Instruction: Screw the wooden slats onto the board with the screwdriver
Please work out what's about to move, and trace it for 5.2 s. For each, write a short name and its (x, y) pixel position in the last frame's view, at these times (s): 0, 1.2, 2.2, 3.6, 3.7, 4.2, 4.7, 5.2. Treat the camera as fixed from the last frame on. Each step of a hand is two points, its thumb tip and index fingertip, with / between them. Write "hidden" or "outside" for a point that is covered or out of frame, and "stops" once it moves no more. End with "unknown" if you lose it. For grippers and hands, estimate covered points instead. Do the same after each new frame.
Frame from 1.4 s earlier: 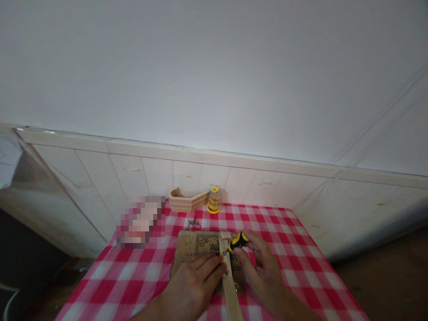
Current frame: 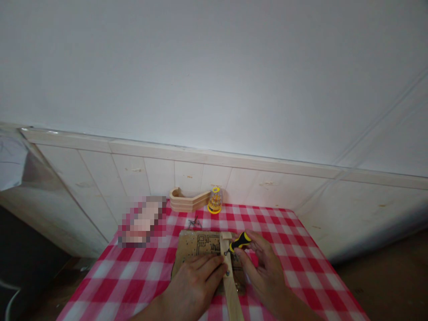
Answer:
yellow and black screwdriver: (239, 243) (241, 260) (244, 251) (241, 243) (240, 243) (239, 241) stops
right hand: (241, 246)/(244, 231) (243, 266)/(244, 247) (243, 254)/(250, 236) (243, 249)/(242, 232) (243, 249)/(242, 232) (243, 244)/(240, 230) (242, 241)/(241, 226) (242, 243)/(241, 227)

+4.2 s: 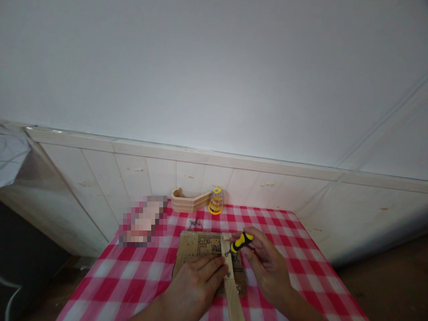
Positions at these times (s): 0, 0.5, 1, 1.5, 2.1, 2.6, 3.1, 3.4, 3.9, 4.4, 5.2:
yellow and black screwdriver: (240, 243) (240, 240) (240, 241) (240, 241) (245, 247) (243, 260) (241, 263) (241, 262) (242, 261) (244, 246) (243, 244)
right hand: (244, 245)/(241, 232) (244, 243)/(242, 227) (243, 245)/(243, 228) (242, 245)/(242, 228) (246, 251)/(251, 234) (245, 268)/(247, 246) (244, 271)/(242, 250) (242, 270)/(243, 248) (242, 270)/(245, 247) (245, 250)/(249, 234) (245, 249)/(249, 231)

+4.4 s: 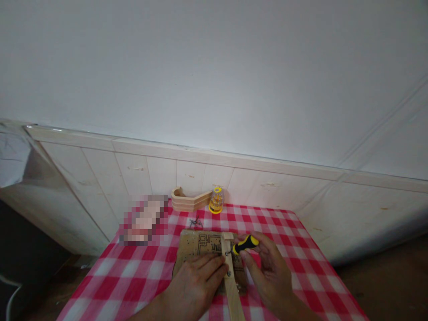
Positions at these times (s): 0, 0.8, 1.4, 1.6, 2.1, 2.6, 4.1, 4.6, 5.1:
yellow and black screwdriver: (244, 245) (243, 244) (242, 243) (242, 243) (243, 245) (244, 257) (246, 243) stops
right hand: (246, 249)/(249, 233) (245, 248)/(249, 231) (245, 249)/(246, 230) (244, 247)/(246, 229) (245, 248)/(249, 232) (244, 260)/(249, 239) (247, 246)/(250, 230) stops

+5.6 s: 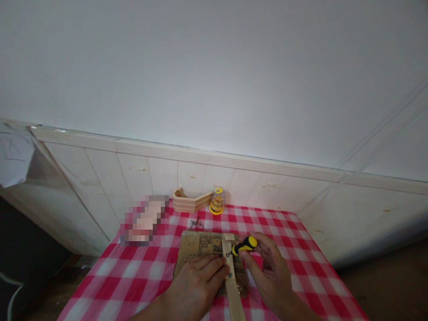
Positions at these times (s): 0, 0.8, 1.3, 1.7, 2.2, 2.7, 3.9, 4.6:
yellow and black screwdriver: (243, 246) (248, 256) (244, 259) (244, 259) (247, 245) (246, 245) (250, 251) (246, 258)
right hand: (245, 249)/(249, 235) (248, 259)/(252, 240) (246, 264)/(248, 240) (245, 262)/(248, 245) (249, 247)/(253, 232) (250, 248)/(251, 229) (248, 252)/(255, 238) (247, 263)/(249, 240)

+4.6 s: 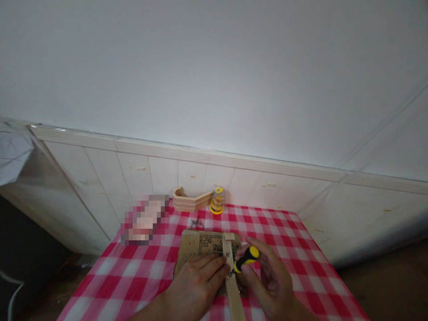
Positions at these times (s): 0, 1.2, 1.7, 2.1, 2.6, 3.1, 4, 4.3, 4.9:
yellow and black screwdriver: (246, 258) (246, 243) stops
right hand: (247, 263)/(249, 240) (246, 245)/(248, 228) (244, 247)/(248, 233) (244, 247)/(250, 234) (247, 249)/(250, 228) (245, 248)/(247, 230) stops

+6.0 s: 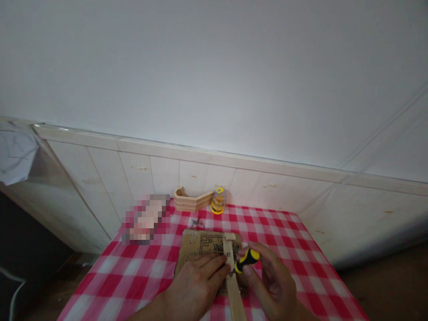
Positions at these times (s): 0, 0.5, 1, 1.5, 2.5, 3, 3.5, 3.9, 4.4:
yellow and black screwdriver: (247, 259) (245, 258) (245, 256) (246, 256) (246, 256) (247, 257) (246, 243) stops
right hand: (249, 266)/(250, 245) (247, 262)/(249, 241) (245, 259)/(249, 240) (246, 258)/(250, 239) (246, 258)/(250, 240) (248, 259)/(252, 242) (249, 246)/(253, 231) (248, 247)/(249, 228) (247, 247)/(249, 232)

